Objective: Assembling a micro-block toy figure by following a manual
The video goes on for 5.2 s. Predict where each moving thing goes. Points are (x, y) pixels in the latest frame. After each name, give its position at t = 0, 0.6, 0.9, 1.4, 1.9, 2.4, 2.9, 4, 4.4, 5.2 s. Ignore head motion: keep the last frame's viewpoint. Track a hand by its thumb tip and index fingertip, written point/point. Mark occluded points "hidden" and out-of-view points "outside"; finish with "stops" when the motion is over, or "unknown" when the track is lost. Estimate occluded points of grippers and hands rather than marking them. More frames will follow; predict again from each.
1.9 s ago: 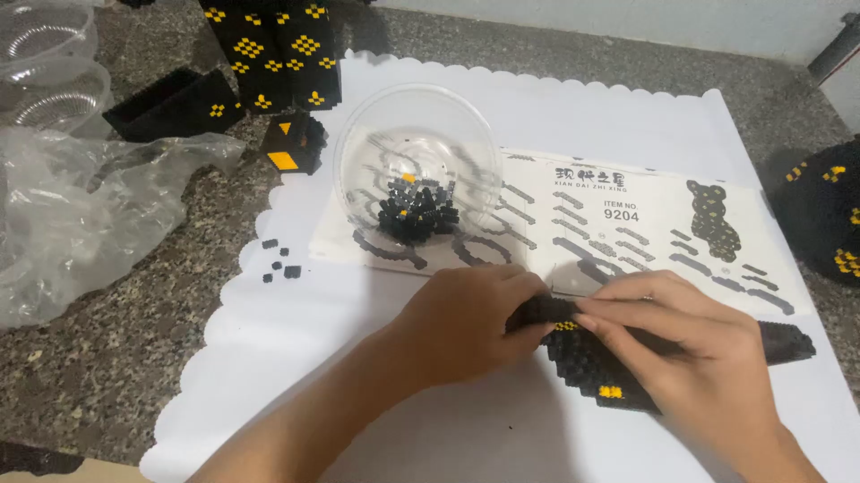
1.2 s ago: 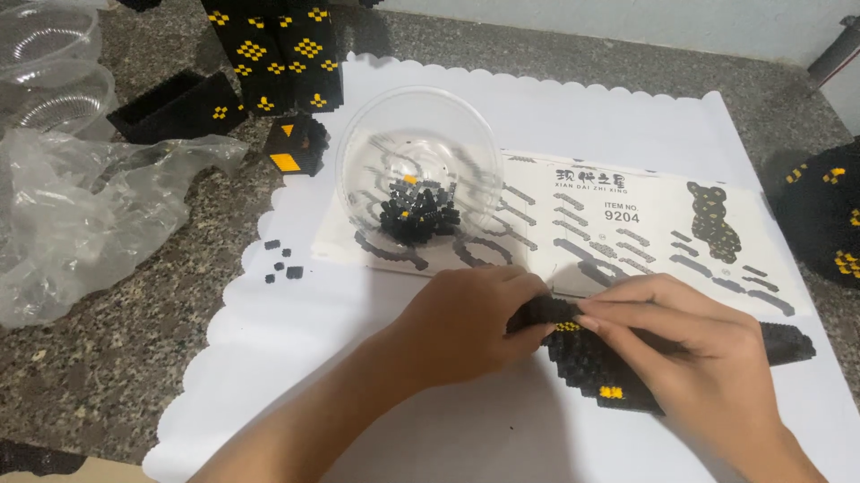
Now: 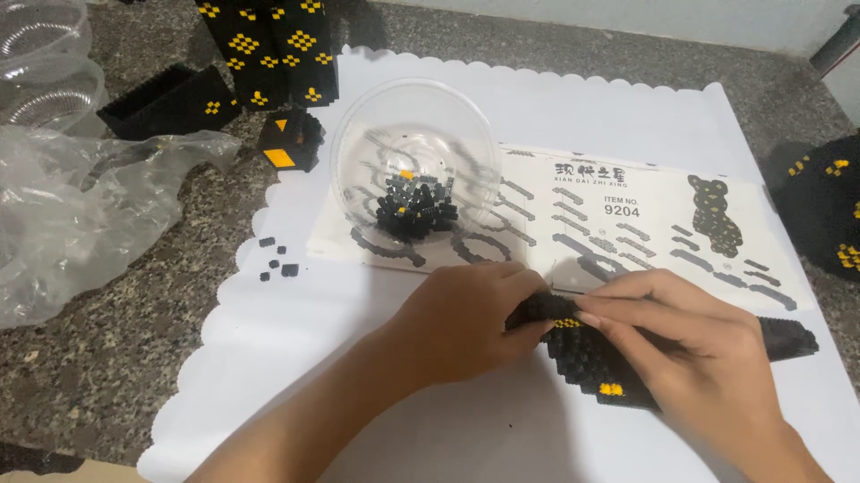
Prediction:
left hand: (541, 326)/(526, 311) (541, 327)/(521, 313) (542, 324)/(522, 310) (542, 326)/(525, 311) (543, 325)/(521, 309) (542, 326)/(528, 308) (543, 327)/(529, 307) (541, 327)/(553, 308) stops
right hand: (598, 322)/(580, 308) (600, 319)/(578, 310) (601, 319)/(577, 310) (601, 318)/(575, 311) (602, 318)/(577, 313) (603, 318)/(580, 316) (590, 323)/(587, 305) (601, 343)/(609, 327) (604, 346)/(615, 335) (597, 340)/(605, 332)

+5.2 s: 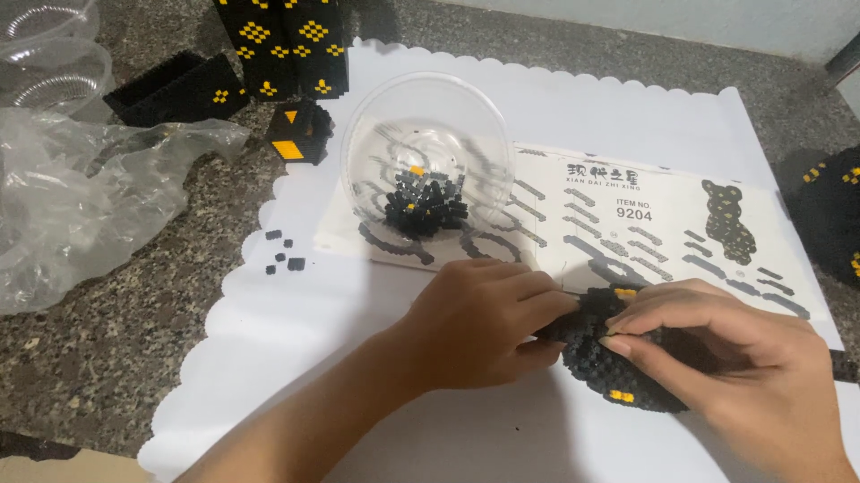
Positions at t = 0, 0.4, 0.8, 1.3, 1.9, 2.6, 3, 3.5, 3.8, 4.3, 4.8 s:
small white plastic hammer: hidden hidden hidden hidden hidden hidden hidden (550, 290) (550, 290) (589, 302) (601, 285)
left hand: (557, 329)/(564, 313) (555, 330)/(565, 312) (554, 331)/(563, 311) (554, 333)/(562, 313) (558, 335)/(561, 312) (554, 332)/(543, 320) (557, 330)/(546, 318) (519, 286)/(528, 273) (476, 281)/(543, 271) (592, 324)/(561, 331) (623, 301)/(598, 321)
right hand: (613, 347)/(622, 340) (619, 340)/(614, 341) (619, 339)/(616, 337) (611, 339)/(618, 326) (621, 349)/(614, 340) (623, 337)/(595, 323) (624, 339)/(601, 329) (597, 327)/(587, 304) (593, 331)/(587, 295) (590, 336)/(586, 308) (588, 334)/(575, 320)

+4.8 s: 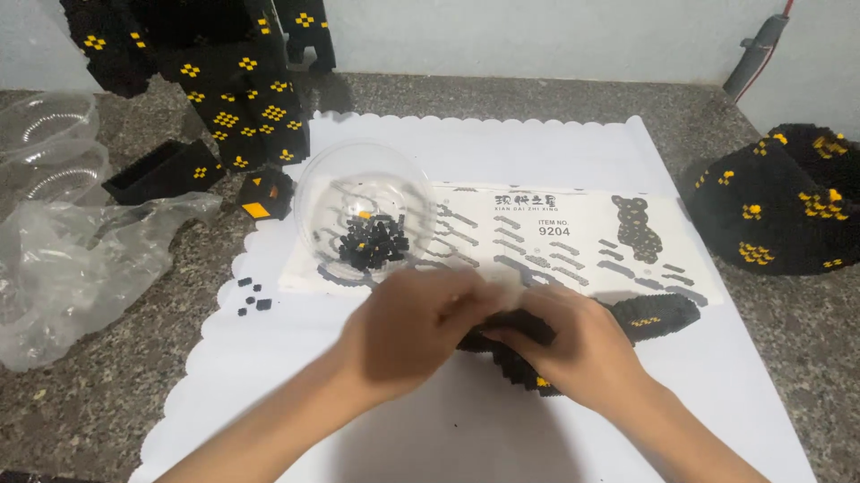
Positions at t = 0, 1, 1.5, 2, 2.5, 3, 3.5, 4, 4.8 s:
left hand: (493, 297)/(486, 317) (469, 295)/(477, 294) (467, 297)/(473, 292) (456, 301)/(471, 293) (467, 293)/(468, 293) (450, 303)/(464, 298) (458, 305)/(470, 292) (457, 303)/(469, 295) (461, 296)/(467, 295)
right hand: (497, 333)/(489, 323) (494, 336)/(488, 288) (495, 335)/(482, 288) (494, 333)/(484, 287) (494, 332)/(493, 295) (491, 333)/(496, 295) (492, 334)/(494, 297) stops

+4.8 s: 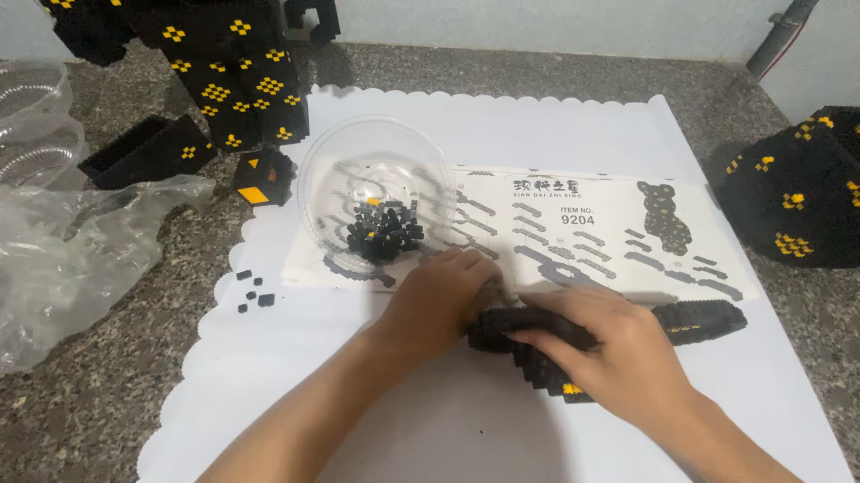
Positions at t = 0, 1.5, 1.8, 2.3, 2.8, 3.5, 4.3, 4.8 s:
small white plastic hammer: (503, 291) (465, 292) (465, 292) (465, 292) (465, 292) hidden hidden hidden
left hand: (483, 290)/(490, 290) (360, 212)/(372, 222) (373, 217)/(378, 216) (375, 218)/(380, 218) (395, 211)/(399, 220) (520, 308)/(530, 303) (530, 308)/(541, 305) (532, 316)/(545, 306)

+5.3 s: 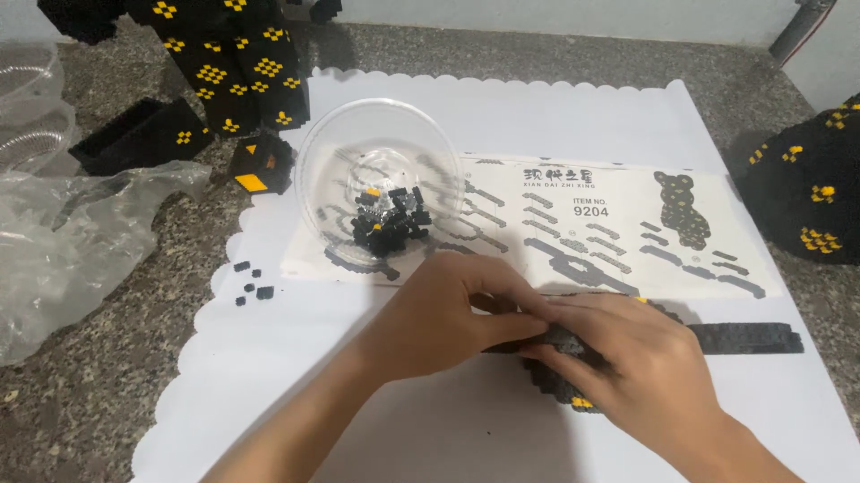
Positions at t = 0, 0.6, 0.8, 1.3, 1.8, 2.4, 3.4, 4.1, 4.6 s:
black and yellow micro-block assembly with long arms: (607, 347) (596, 352) (591, 352) (590, 352) (590, 352) (595, 346) (606, 351) stops
small white plastic hammer: hidden hidden hidden hidden hidden hidden (531, 259) (545, 277) (539, 286)
left hand: (537, 326)/(550, 318) (533, 337)/(539, 331) (535, 339)/(543, 339) (537, 339)/(544, 343) (534, 337)/(542, 342) (537, 325)/(553, 320) (522, 269)/(535, 259) (538, 289)/(548, 280) (536, 296)/(554, 288)
right hand: (542, 352)/(543, 309) (530, 360)/(537, 322) (530, 360)/(537, 325) (530, 354)/(535, 323) (530, 356)/(538, 327) (533, 351)/(540, 311) (550, 348)/(573, 274) (548, 349)/(571, 277) (532, 345)/(533, 313)

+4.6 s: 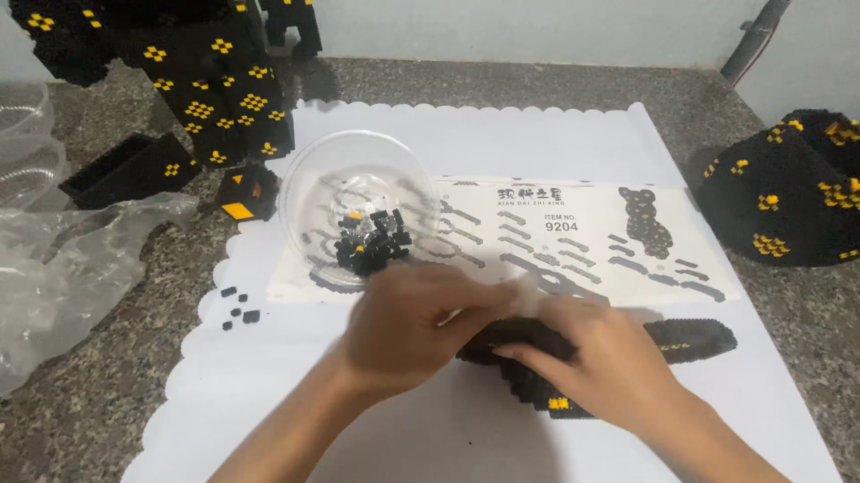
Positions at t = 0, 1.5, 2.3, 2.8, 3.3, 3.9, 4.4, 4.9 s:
small white plastic hammer: (504, 295) (480, 299) (457, 305) (457, 305) (457, 305) (457, 305) (457, 305) hidden
tiny black brick: hidden hidden hidden hidden hidden (507, 304) (514, 323) (512, 330)
left hand: (502, 305)/(518, 297) (455, 314)/(481, 304) (373, 218)/(389, 208) (362, 239)/(384, 224) (371, 234)/(375, 228) (497, 305)/(504, 299) (505, 323)/(514, 318) (504, 331)/(510, 324)

